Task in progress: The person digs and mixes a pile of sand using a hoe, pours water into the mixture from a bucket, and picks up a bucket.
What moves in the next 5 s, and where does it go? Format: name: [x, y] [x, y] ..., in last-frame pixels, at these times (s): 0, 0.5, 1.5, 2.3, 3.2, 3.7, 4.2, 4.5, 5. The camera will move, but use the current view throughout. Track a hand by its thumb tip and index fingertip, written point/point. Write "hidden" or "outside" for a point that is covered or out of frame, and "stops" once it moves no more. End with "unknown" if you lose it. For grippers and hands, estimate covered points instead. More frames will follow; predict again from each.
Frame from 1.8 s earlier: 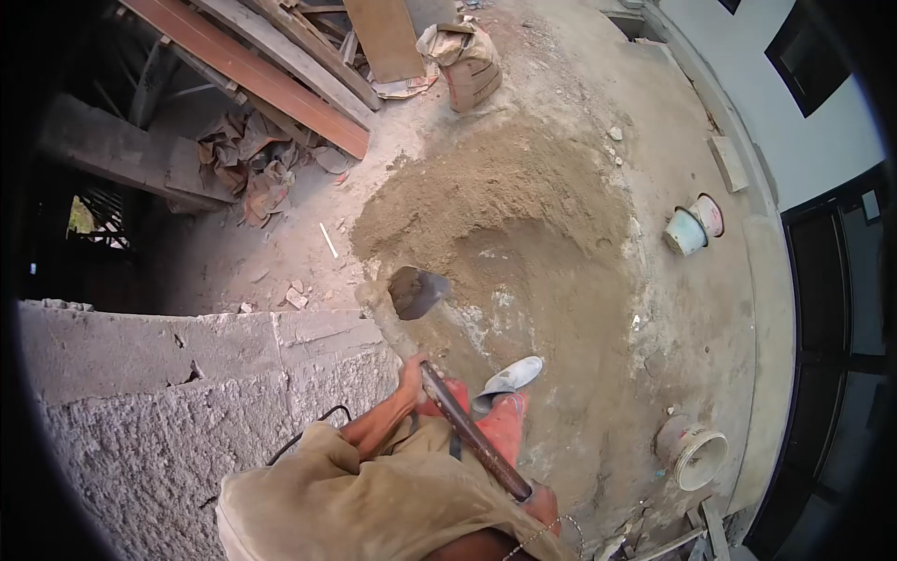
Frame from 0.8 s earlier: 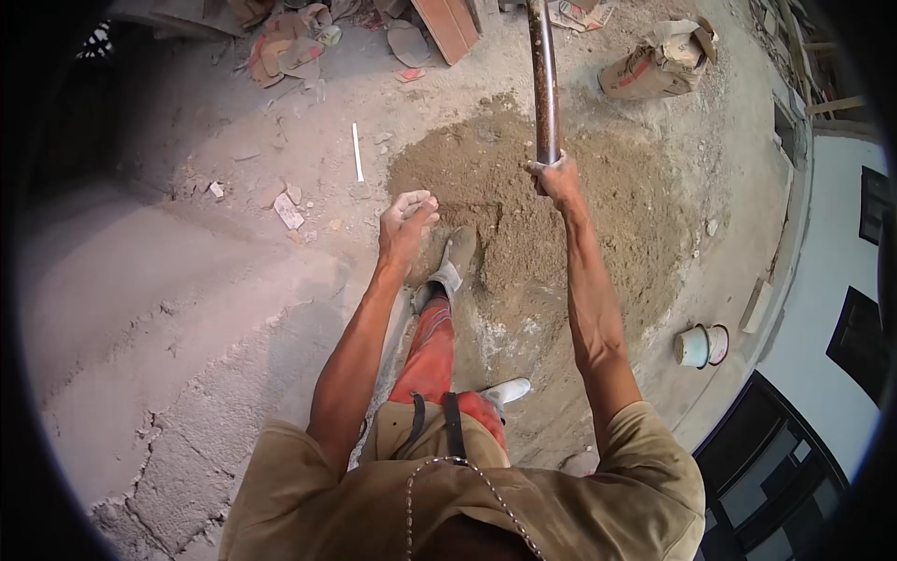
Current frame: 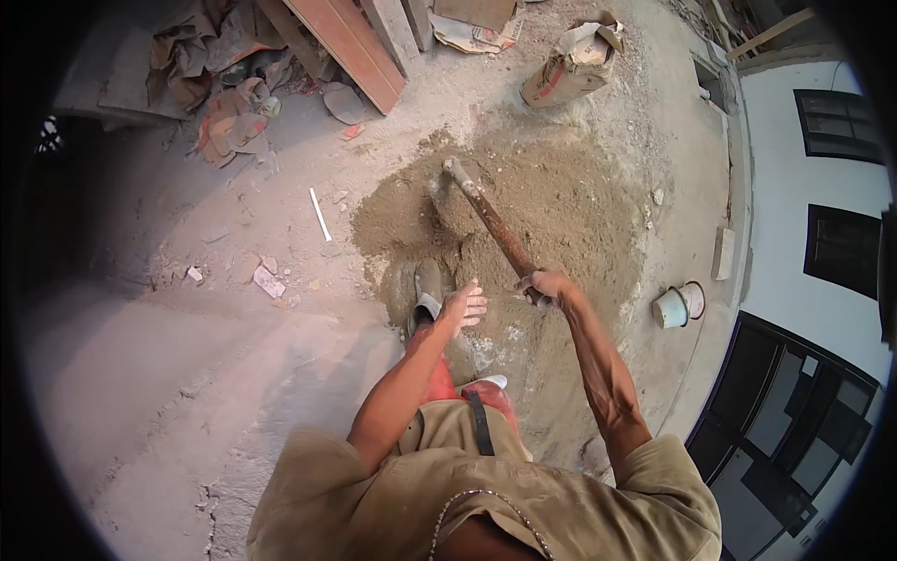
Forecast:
wooden-handled hoe: [484, 210] [530, 449] [385, 119] [438, 234] [531, 483] [723, 240] [605, 243] [616, 237] [643, 375]
left hand: [475, 280]/[479, 290] [542, 426]/[537, 426] [397, 177]/[405, 180] [430, 292]/[437, 300] [554, 474]/[552, 473] [689, 338]/[682, 311] [396, 429]/[382, 427] [450, 391]/[445, 387] [635, 382]/[626, 386]
right hand: [518, 285]/[526, 287] [507, 548]/[514, 541] [425, 224]/[437, 215] [469, 295]/[479, 300] [490, 560]/[497, 556] [654, 340]/[664, 340] [587, 295]/[589, 297] [600, 282]/[600, 284] [618, 461]/[622, 458]

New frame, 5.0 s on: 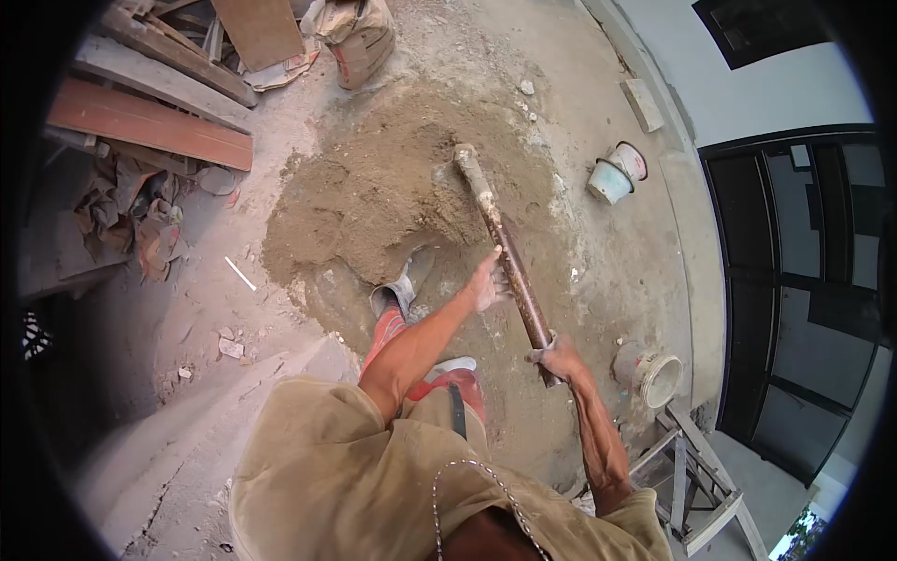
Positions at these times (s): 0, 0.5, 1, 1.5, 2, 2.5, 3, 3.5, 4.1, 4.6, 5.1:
wooden-handled hoe: [499, 236] [511, 465] [489, 233] [373, 52] [406, 143] [507, 426] [545, 431] [482, 365] [514, 29] [458, 113] [506, 175]
left hand: [497, 249]/[509, 263] [518, 456]/[515, 454] [521, 223]/[519, 220] [295, 339]/[296, 340] [330, 315]/[333, 318] [517, 382]/[513, 384] [561, 397]/[558, 397] [487, 339]/[485, 339] [484, 93]/[476, 87] [342, 387]/[347, 392] [496, 185]/[509, 206]
right hand: [530, 357]/[539, 351] [499, 558]/[509, 550] [510, 374]/[519, 367] [384, 121]/[394, 119] [413, 197]/[415, 202] [489, 529]/[494, 519] [494, 517]/[502, 508] [535, 462]/[541, 449] [503, 115]/[511, 119] [453, 147]/[454, 148] [520, 264]/[523, 267]

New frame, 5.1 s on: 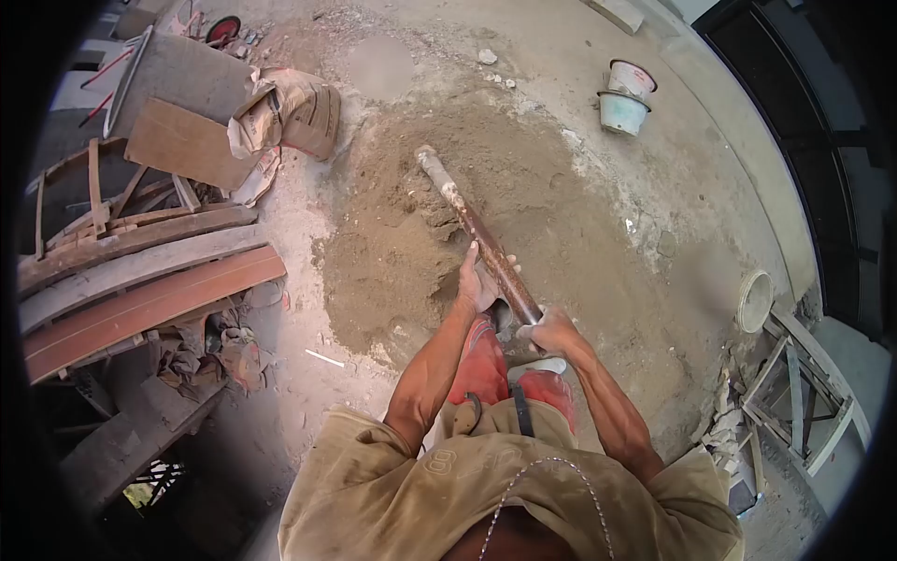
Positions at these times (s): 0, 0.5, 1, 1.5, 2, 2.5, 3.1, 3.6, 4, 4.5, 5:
wooden-handled hoe: [476, 231] [594, 458] [583, 429] [577, 395] [659, 413] [726, 413] [760, 450] [708, 492] [684, 503] [677, 520] [673, 515]
left hand: [474, 243]/[502, 250] [606, 440]/[606, 439] [576, 363]/[574, 365] [507, 319]/[511, 324] [645, 350]/[643, 351] [733, 355]/[731, 357] [766, 432]/[766, 430] [713, 491]/[713, 490] [678, 508]/[679, 506] [666, 524]/[665, 523] [688, 518]/[686, 515]
right hand: [522, 334]/[530, 331] [579, 545]/[587, 540] [588, 491]/[597, 481] [655, 459]/[661, 450] [658, 478]/[665, 472] [699, 479]/[701, 477] [722, 488]/[715, 490] [690, 487]/[685, 487] [701, 482]/[696, 482] [727, 488]/[727, 481] [689, 490]/[691, 484]

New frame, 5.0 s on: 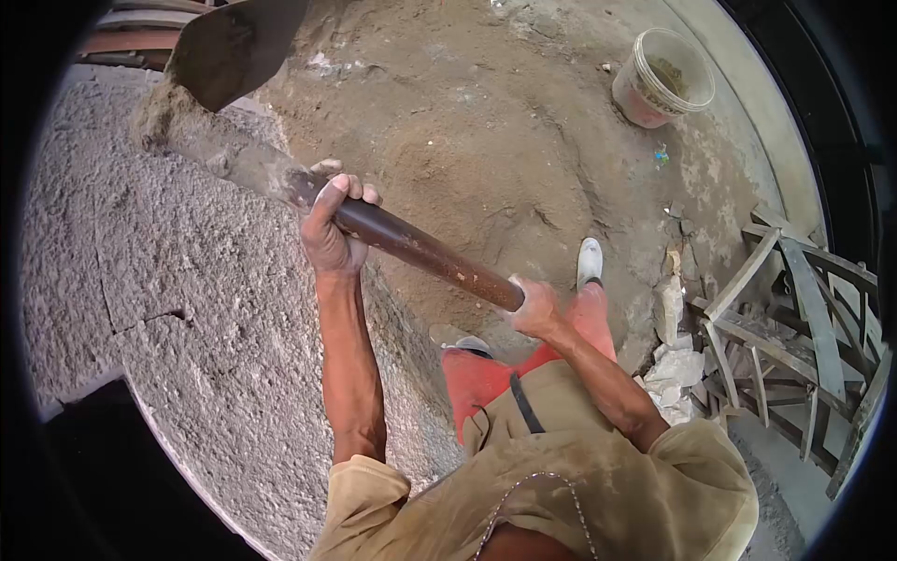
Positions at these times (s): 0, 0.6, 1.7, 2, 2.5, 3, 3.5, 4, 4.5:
wooden-handled hoe: [329, 203] [495, 282] [496, 305] [490, 187] [563, 306] [486, 224] [461, 289] [429, 239] [495, 334]
left hand: [336, 182]/[334, 163] [500, 273]/[500, 276] [513, 302]/[512, 304] [486, 170]/[484, 170] [571, 306]/[570, 310] [488, 208]/[486, 209] [477, 288]/[473, 290] [434, 232]/[434, 236] [503, 331]/[503, 335]
right hand: [498, 304]/[508, 288] [533, 371]/[540, 365] [561, 392]/[569, 386] [550, 263]/[555, 257] [588, 403]/[595, 401] [535, 309]/[539, 303] [528, 378]/[533, 371] [460, 321]/[465, 322] [548, 407]/[556, 405]

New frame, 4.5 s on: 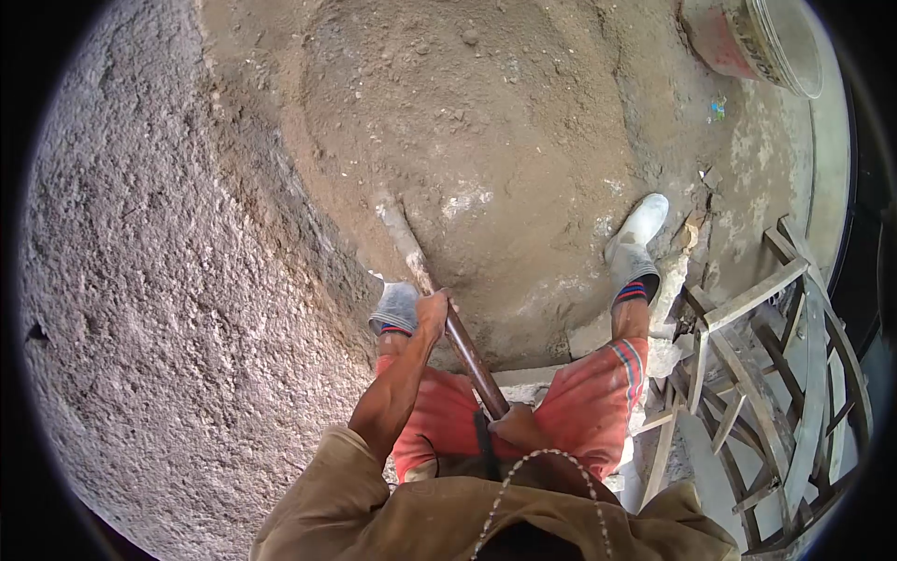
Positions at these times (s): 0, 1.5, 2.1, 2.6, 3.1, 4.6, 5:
wooden-handled hoe: [435, 297] [360, 207] [444, 66] [450, 51] [400, 89] [339, 136] [393, 91]
large white plastic bucket: [753, 38] [753, 38] [753, 45] [706, 27] [701, 20] [663, 27] [698, 27]
left hand: [448, 291]/[447, 296] [315, 267]/[315, 274] [366, 172]/[337, 203] [387, 150]/[352, 171] [357, 182]/[325, 204] [321, 213]/[300, 234] [339, 210]/[252, 255]
right hand: [492, 427]/[505, 420] [841, 144]/[840, 147] [808, 62]/[808, 66] [743, 51]/[750, 32] [720, 37]/[721, 15] [609, 33]/[626, 27] outside/[730, 15]

